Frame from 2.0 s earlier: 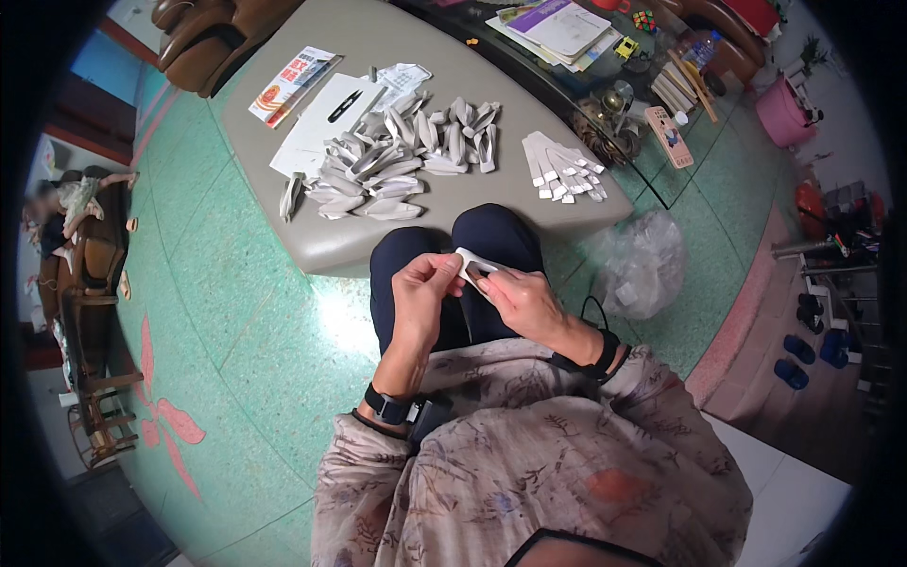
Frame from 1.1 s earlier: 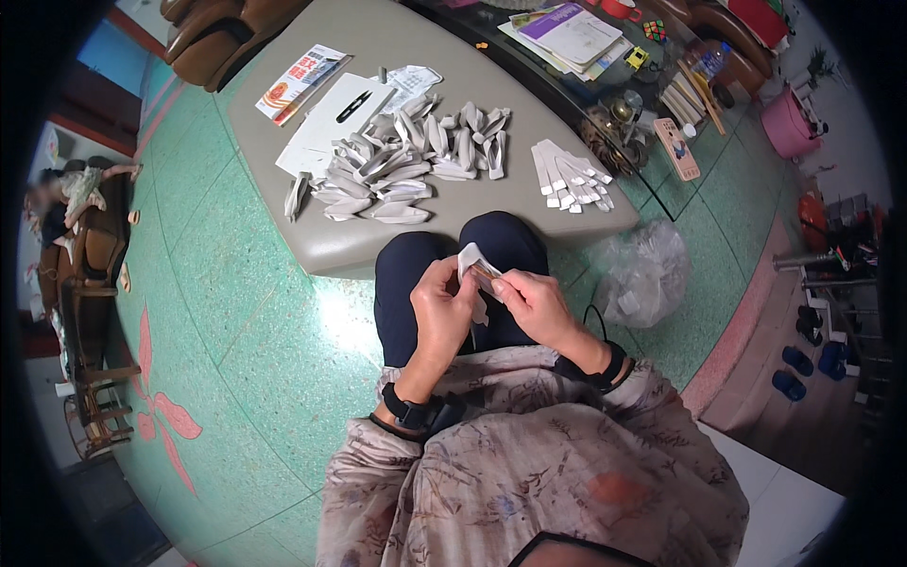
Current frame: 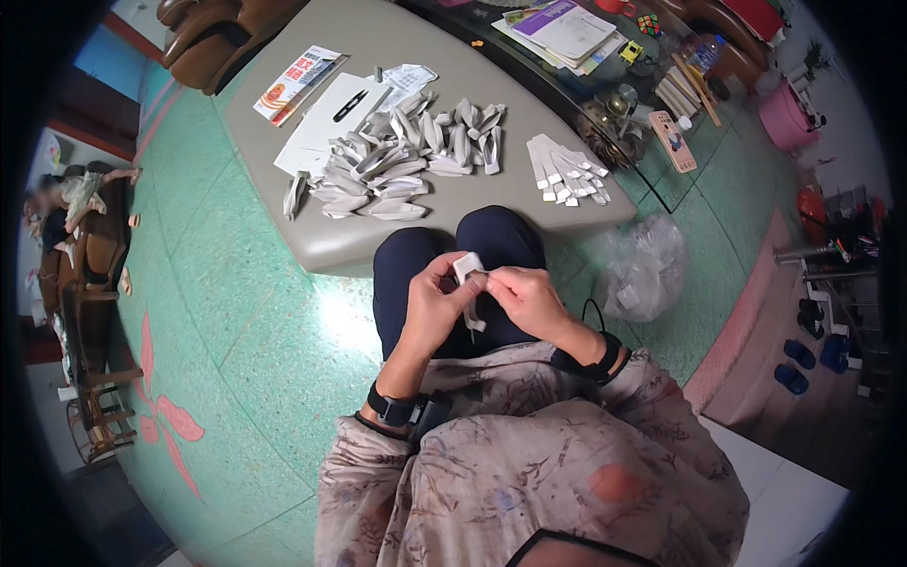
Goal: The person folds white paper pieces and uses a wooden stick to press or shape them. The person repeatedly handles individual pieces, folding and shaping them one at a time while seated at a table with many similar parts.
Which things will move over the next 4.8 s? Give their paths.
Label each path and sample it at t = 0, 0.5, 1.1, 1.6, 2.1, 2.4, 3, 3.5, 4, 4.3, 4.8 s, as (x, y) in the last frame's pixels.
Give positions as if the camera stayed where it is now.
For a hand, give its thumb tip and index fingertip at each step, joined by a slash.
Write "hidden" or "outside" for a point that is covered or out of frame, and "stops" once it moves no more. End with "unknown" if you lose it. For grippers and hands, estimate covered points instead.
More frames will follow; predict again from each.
white folded paper piece: (469, 269) (481, 259) (497, 307) (489, 292) (492, 302) (504, 302) (511, 342) (513, 334) (505, 334) (496, 337) (489, 333)
thin wooden stick: (480, 275) (489, 268) (526, 261) (527, 286) (511, 304) (547, 296) (572, 312) (551, 313) hidden hidden hidden
left hand: (476, 275)/(472, 264) (475, 274)/(474, 262) (482, 284)/(483, 287) (464, 273)/(469, 275) (481, 280)/(481, 289) (474, 287)/(476, 292) (489, 328)/(492, 320) (480, 323)/(484, 315) (482, 322)/(486, 313) (488, 316)/(490, 307) (496, 317)/(496, 313)
right hand: (490, 282)/(494, 283) (491, 280)/(493, 279) (494, 283)/(497, 278) (507, 288)/(506, 275) (503, 286)/(504, 281) (531, 284)/(522, 277) (539, 328)/(531, 318) (534, 319)/(541, 307) (526, 316)/(533, 311) (523, 312)/(533, 313) (518, 312)/(527, 314)

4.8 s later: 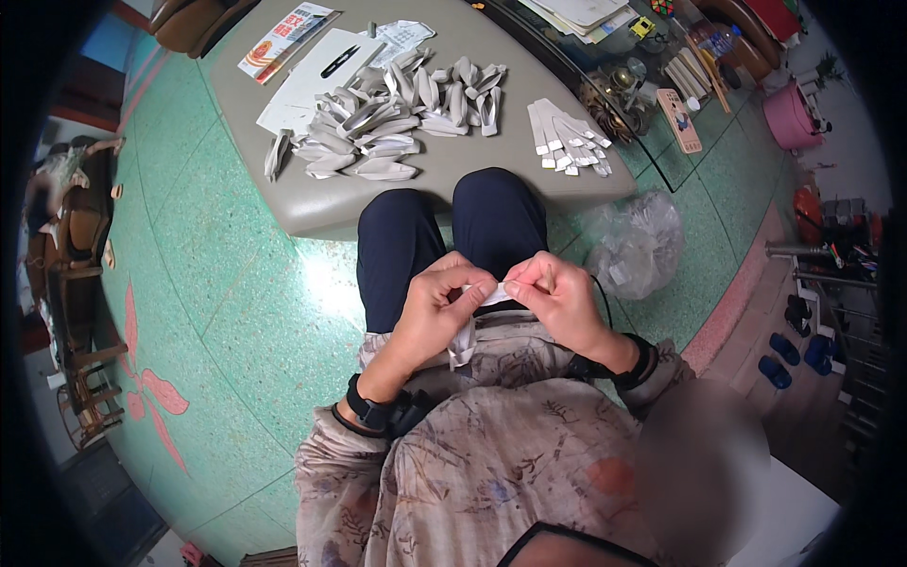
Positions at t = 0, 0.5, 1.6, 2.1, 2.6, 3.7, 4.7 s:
white folded paper piece: (482, 306) (487, 305) (497, 276) (501, 270) (506, 277) (503, 284) (499, 303)
left hand: (490, 289)/(490, 285) (472, 286)/(471, 284) (487, 262)/(489, 245) (469, 265)/(473, 253) (496, 269)/(495, 254) (490, 276)/(485, 265) (480, 287)/(477, 277)
right hand: (513, 284)/(523, 287) (515, 285)/(517, 276) (498, 243)/(507, 250) (522, 245)/(525, 250) (523, 251)/(522, 249) (519, 260)/(523, 256) (513, 284)/(515, 279)

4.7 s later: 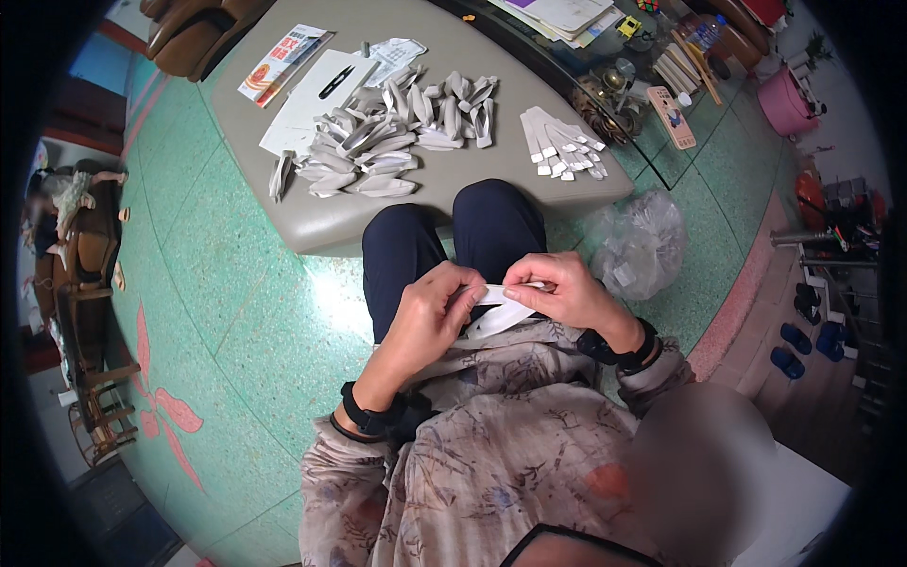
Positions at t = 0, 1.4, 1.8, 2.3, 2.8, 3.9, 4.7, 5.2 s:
white folded paper piece: (499, 309) (484, 283) (514, 283) (507, 283) (470, 273) (487, 267) stops
thin wooden stick: hidden hidden hidden (530, 239) hidden hidden (528, 255) (532, 259)
left hand: (480, 294)/(476, 285) (479, 266)/(475, 256) (481, 290)/(483, 287) (493, 272)/(480, 281) (464, 251)/(485, 262) (476, 271)/(474, 260) (480, 267)/(476, 268) (484, 268)/(477, 272)
right hand: (511, 290)/(513, 284) (493, 279)/(496, 275) (514, 267)/(519, 264) (493, 257)/(505, 264) (499, 252)/(498, 246) (500, 263)/(496, 259) (496, 266)/(502, 263) (498, 266)/(509, 269)

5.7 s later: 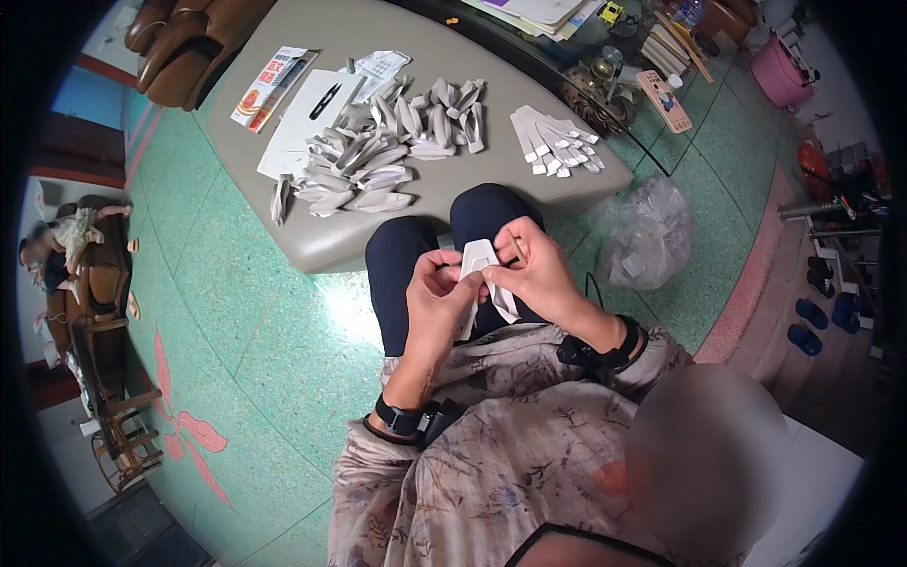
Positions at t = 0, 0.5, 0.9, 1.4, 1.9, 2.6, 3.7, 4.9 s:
white folded paper piece: (482, 271) (474, 280) (474, 272) (473, 274) (469, 286) (463, 285) (450, 279) (489, 271)
thin wooden stick: (520, 254) (524, 272) (527, 287) (522, 284) (538, 282) (535, 282) (534, 288) hidden
left hand: (480, 275)/(467, 261) (473, 279)/(476, 278) (474, 269)/(478, 268) (471, 271)/(476, 273) (477, 287)/(482, 286) (476, 278)/(478, 285) (464, 281)/(467, 278) (474, 284)/(490, 283)
right hand: (488, 265)/(495, 258) (483, 265)/(485, 262) (490, 287)/(487, 291) (484, 284)/(485, 291) (499, 282)/(502, 291) (490, 289)/(494, 290) (488, 294)/(490, 289) (491, 274)/(494, 271)

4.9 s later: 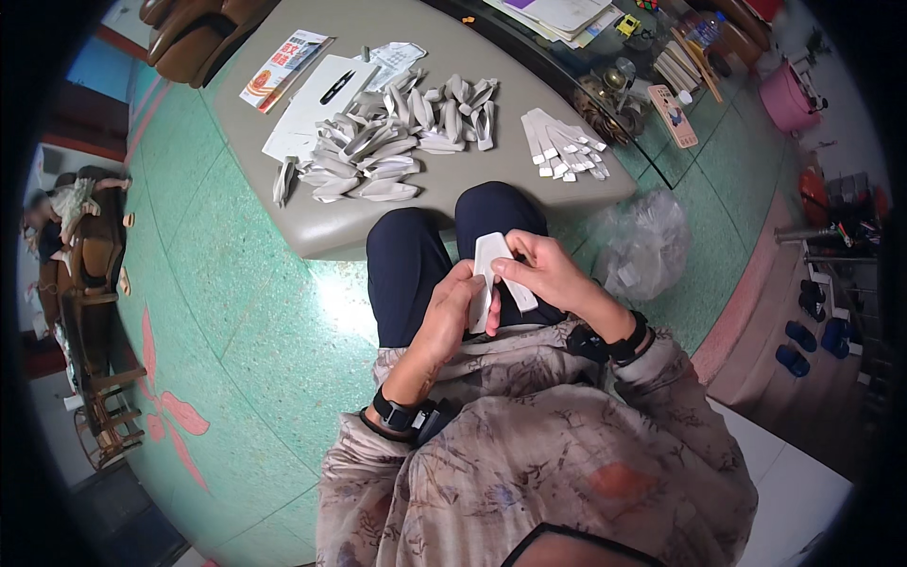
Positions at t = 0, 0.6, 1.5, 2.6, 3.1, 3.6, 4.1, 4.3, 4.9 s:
white folded paper piece: (493, 266) (496, 282) (507, 258) (513, 246) (511, 246) (515, 243) (516, 237) (515, 239) (502, 244)
left hand: (477, 279)/(493, 279) (494, 309)/(499, 291) (486, 264)/(484, 265) (497, 260)/(489, 259) (488, 263)/(481, 266) (487, 263)/(476, 265) (476, 258)/(466, 254) (469, 256)/(461, 262) (470, 270)/(472, 262)
right hand: (495, 270)/(498, 268) (493, 279)/(495, 283) (497, 254)/(494, 262) (507, 237)/(498, 241) (508, 236)/(501, 246) (509, 236)/(502, 237) (506, 235)/(503, 232) (505, 237)/(504, 234) (509, 222)/(512, 229)

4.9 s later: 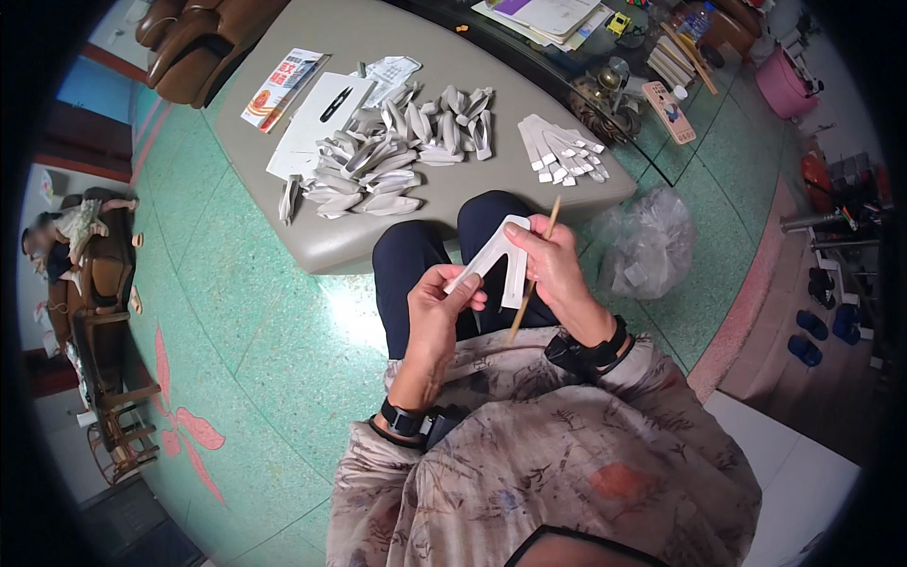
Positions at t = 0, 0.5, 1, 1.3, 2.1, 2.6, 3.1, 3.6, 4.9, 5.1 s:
white folded paper piece: (502, 252) (490, 274) (491, 274) (490, 274) (520, 189) (539, 146) stops
thin wooden stick: (534, 272) (533, 275) (535, 271) (534, 271) hidden hidden hidden (492, 240) hidden hidden
white folded paper piece: (390, 206) (390, 206) (390, 206) (390, 206) (390, 206) (397, 210) (446, 220) (468, 241) (480, 272) (478, 272)
left hand: (473, 279)/(475, 271) (483, 279)/(484, 282) (491, 298)/(500, 297) (501, 317)/(507, 319) (440, 239)/(446, 239) (383, 211)/(376, 192) (431, 235)/(432, 231) (458, 240)/(451, 224) (455, 250)/(462, 248) (458, 252)/(461, 249)
right hand: (509, 230)/(512, 237) (487, 260)/(511, 270) (491, 261)/(506, 267) (488, 259)/(502, 266) (543, 190)/(544, 199) (550, 175)/(554, 161) (476, 221)/(483, 214) (473, 252)/(482, 241) (489, 258)/(498, 258) (484, 257)/(492, 262)

